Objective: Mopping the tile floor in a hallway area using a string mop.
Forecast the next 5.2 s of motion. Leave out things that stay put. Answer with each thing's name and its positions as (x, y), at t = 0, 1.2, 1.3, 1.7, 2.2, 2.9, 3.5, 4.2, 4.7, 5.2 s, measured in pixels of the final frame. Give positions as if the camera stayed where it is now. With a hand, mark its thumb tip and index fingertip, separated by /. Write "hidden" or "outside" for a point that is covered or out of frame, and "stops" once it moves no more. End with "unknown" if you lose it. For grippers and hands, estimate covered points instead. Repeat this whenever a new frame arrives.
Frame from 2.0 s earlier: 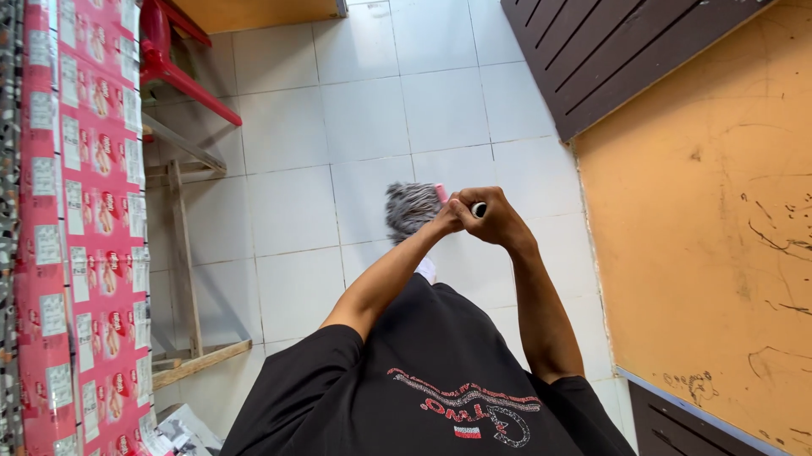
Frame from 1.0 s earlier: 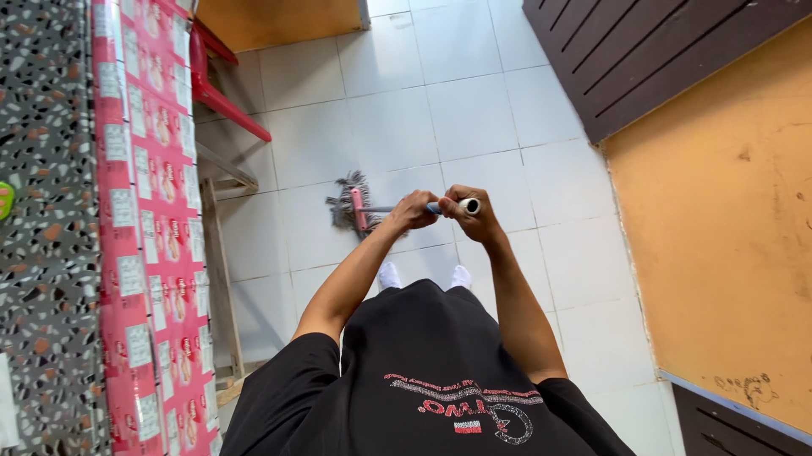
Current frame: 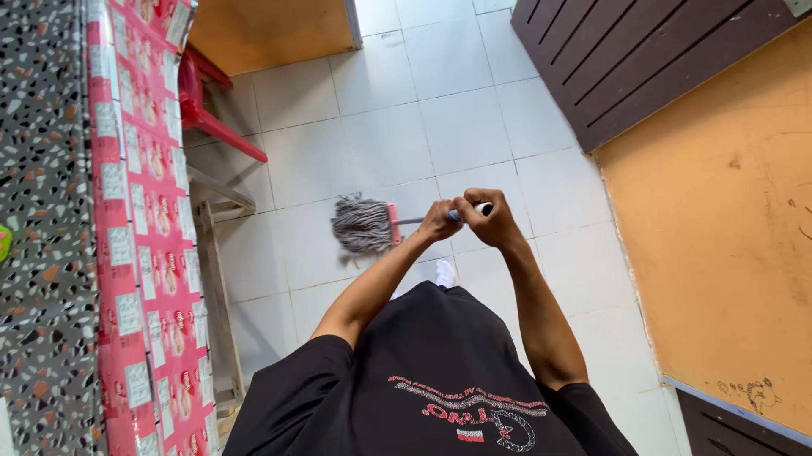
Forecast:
gray string mop with pink clamp: (395, 223) (367, 198) (346, 204) (280, 216) (339, 200) (379, 190) (266, 224) (337, 222) (432, 207) (367, 237)
left hand: (462, 216)/(461, 213) (428, 198)/(429, 197) (414, 199)/(413, 201) (374, 218)/(376, 217) (414, 200)/(416, 200) (432, 200)/(428, 196) (367, 225)/(369, 215) (418, 216)/(420, 216) (477, 209)/(473, 207) (435, 225)/(435, 225)
right hand: (458, 199)/(471, 217) (422, 181)/(429, 193) (410, 182)/(418, 195) (383, 197)/(391, 212) (397, 181)/(407, 197) (388, 186)/(401, 197) (364, 202)/(367, 216) (407, 201)/(420, 216) (446, 198)/(462, 208) (415, 217)/(429, 228)

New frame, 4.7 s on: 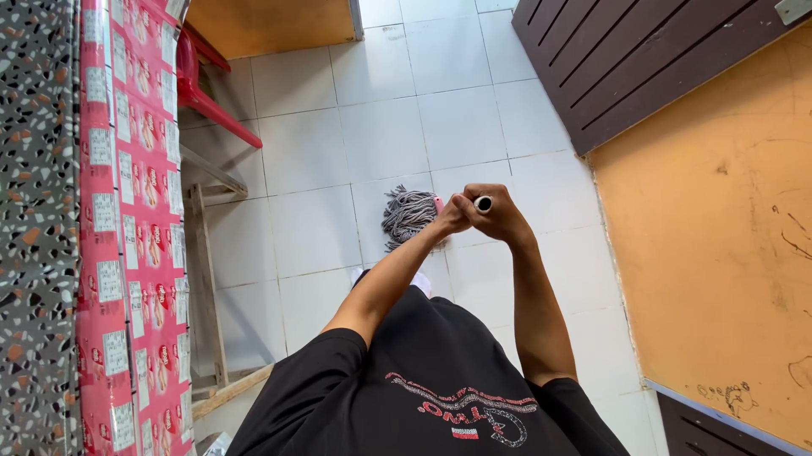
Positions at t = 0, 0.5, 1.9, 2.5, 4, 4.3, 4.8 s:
gray string mop with pink clamp: (439, 206) (373, 235) (394, 252) (450, 239) (399, 261) (430, 252) (381, 266)
left hand: (484, 210)/(480, 208) (441, 225)/(441, 225) (458, 243)/(454, 241) (494, 242)/(487, 241) (457, 253)/(455, 250) (467, 262)/(466, 257) (447, 265)/(444, 264)
right hand: (455, 197)/(470, 209) (424, 216)/(437, 227) (439, 236)/(459, 250) (475, 243)/(490, 252) (435, 247)/(453, 260) (426, 260)/(437, 266) (427, 266)/(441, 277)

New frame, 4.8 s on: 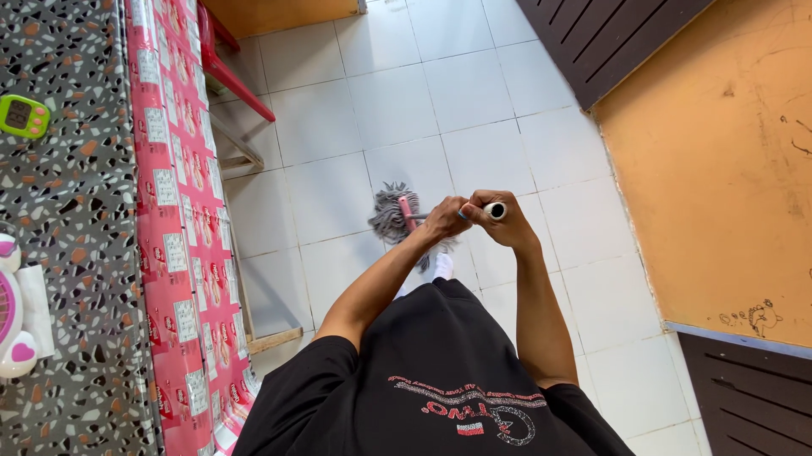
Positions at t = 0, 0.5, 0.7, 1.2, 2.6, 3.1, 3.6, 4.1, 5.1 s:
gray string mop with pink clamp: (409, 217) (342, 247) (340, 260) (461, 237) (357, 274) (357, 278) (502, 249) (474, 272) (381, 309)
left hand: (472, 216)/(468, 216) (431, 238)/(434, 233) (434, 248)/(434, 244) (519, 226)/(518, 224) (444, 257)/(447, 248) (452, 260)/(450, 259) (540, 248)/(535, 246) (534, 266)/(528, 263) (474, 287)/(473, 283)
right hand: (461, 207)/(475, 218) (446, 219)/(452, 234) (446, 234)/(456, 249) (525, 220)/(536, 234) (462, 241)/(474, 256) (473, 250)/(480, 269) (534, 246)/(548, 258) (531, 267)/(545, 279) (498, 275)/(507, 292)

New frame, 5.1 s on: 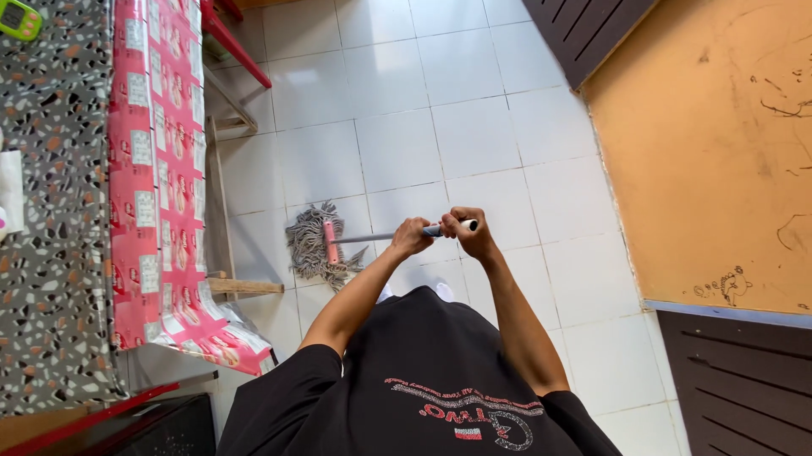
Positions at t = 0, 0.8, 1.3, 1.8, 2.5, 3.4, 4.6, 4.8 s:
gray string mop with pink clamp: (332, 242) (473, 210) (382, 221) (306, 236) (392, 224) (460, 227) (313, 277) (335, 274)
left hand: (431, 235)/(432, 232) (524, 213)/(517, 209) (460, 219)/(468, 216) (410, 230)/(410, 229) (471, 220)/(473, 219) (519, 224)/(515, 224) (413, 272)/(416, 266) (428, 269)/(430, 267)
right hand: (444, 214)/(451, 232) (506, 201)/(523, 216) (457, 202)/(469, 217) (418, 215)/(424, 230) (480, 198)/(486, 214) (517, 208)/(531, 223) (425, 257)/(434, 273) (439, 254)/(448, 269)

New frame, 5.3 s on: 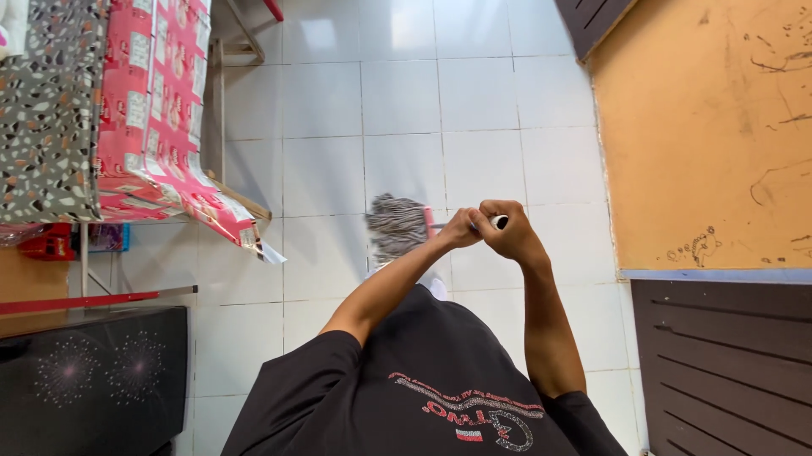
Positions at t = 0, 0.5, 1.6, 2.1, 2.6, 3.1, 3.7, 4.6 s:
gray string mop with pink clamp: (429, 225) (414, 224) (358, 231) (454, 226) (369, 226) (282, 232) (327, 256) (463, 237)
left hand: (485, 227)/(486, 223) (468, 236)/(464, 232) (444, 240)/(445, 240) (501, 236)/(501, 230) (447, 235)/(452, 233) (386, 246)/(388, 242) (425, 259)/(427, 255) (497, 254)/(496, 251)
right hand: (473, 211)/(491, 228) (447, 225)/(461, 238) (450, 226)/(458, 244) (485, 220)/(497, 235) (437, 220)/(447, 236) (390, 227)/(397, 244) (433, 241)/(440, 258) (479, 234)/(485, 244)

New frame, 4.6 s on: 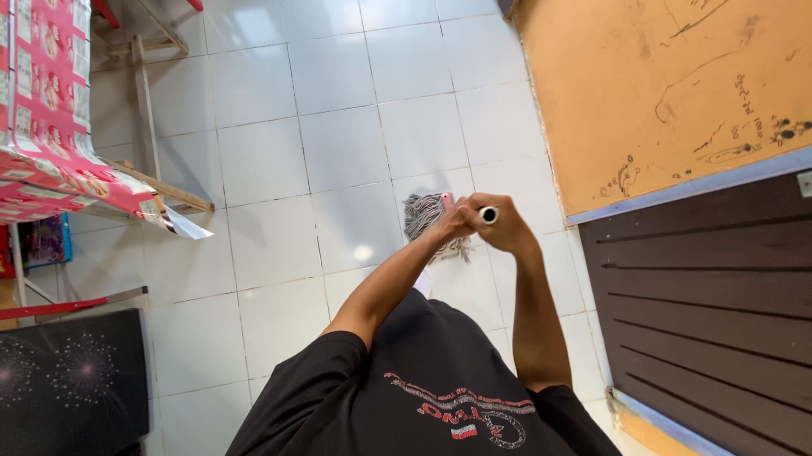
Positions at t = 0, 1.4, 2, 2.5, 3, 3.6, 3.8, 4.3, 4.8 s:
gray string mop with pink clamp: (448, 206) (377, 243) (523, 211) (478, 219) (379, 233) (347, 233) (383, 231) (502, 224) (508, 215)
left hand: (486, 217)/(485, 213) (464, 233)/(461, 231) (541, 239)/(542, 235) (531, 233)/(526, 231) (463, 234)/(466, 231) (446, 230)/(444, 229) (473, 231)/(472, 228) (551, 229)/(555, 224) (552, 230)/(548, 228)
right hand: (462, 209)/(469, 218) (474, 223)/(482, 238) (517, 232)/(521, 238) (528, 222)/(539, 234) (475, 219)/(482, 232) (462, 216)/(471, 233) (489, 214)/(497, 231) (544, 224)/(550, 233) (543, 219)/(551, 231)

